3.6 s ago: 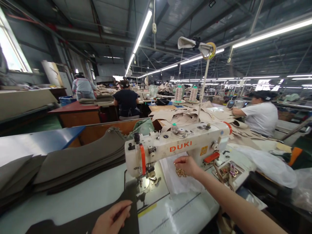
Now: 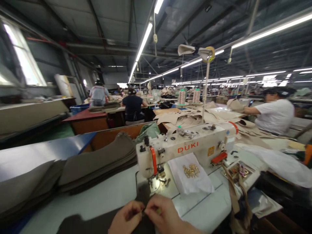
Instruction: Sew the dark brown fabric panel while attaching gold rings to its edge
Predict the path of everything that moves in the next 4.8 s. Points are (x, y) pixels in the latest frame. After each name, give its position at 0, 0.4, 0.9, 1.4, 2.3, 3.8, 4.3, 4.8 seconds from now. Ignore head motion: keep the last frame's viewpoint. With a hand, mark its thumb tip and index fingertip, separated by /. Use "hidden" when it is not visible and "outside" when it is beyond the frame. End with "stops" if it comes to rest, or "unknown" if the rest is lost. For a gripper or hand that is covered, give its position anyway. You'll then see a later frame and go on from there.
dark brown fabric panel: (105, 226) (105, 226) (105, 226) (105, 226) (105, 226) (105, 226) outside outside
small gold ring: (145, 211) (147, 210) (147, 210) (152, 213) (150, 202) hidden hidden hidden
left hand: (145, 215)/(137, 221) (144, 215)/(142, 214) (143, 215)/(139, 215) (145, 214)/(145, 213) (144, 208)/(147, 207) (148, 204)/(150, 210) stops
right hand: (145, 213)/(145, 217) (149, 211)/(149, 216) (150, 212)/(149, 212) (154, 213)/(154, 217) (152, 204)/(151, 210) (156, 209)/(156, 210) (156, 228)/(158, 225) (153, 228)/(153, 227)

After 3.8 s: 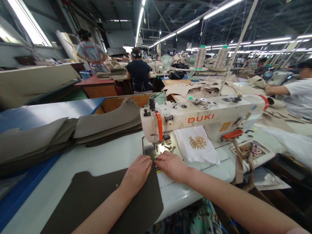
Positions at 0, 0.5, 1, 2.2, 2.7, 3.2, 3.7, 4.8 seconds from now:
dark brown fabric panel: (106, 201) (108, 199) (109, 196) (109, 198) (115, 184) (122, 170) (123, 169) (118, 174)
left hand: (151, 162)/(153, 167) (151, 162)/(153, 166) (150, 163)/(152, 167) (149, 163)/(154, 165) (151, 158)/(156, 158) (154, 151)/(158, 152) (154, 151)/(158, 151) (151, 158)/(156, 153)
right hand: (158, 166)/(158, 167) (157, 180)/(160, 178) (155, 180)/(155, 178) (154, 173)/(153, 171) (156, 167)/(156, 165) (158, 160)/(158, 159) (159, 159)/(159, 159) (158, 161)/(159, 161)

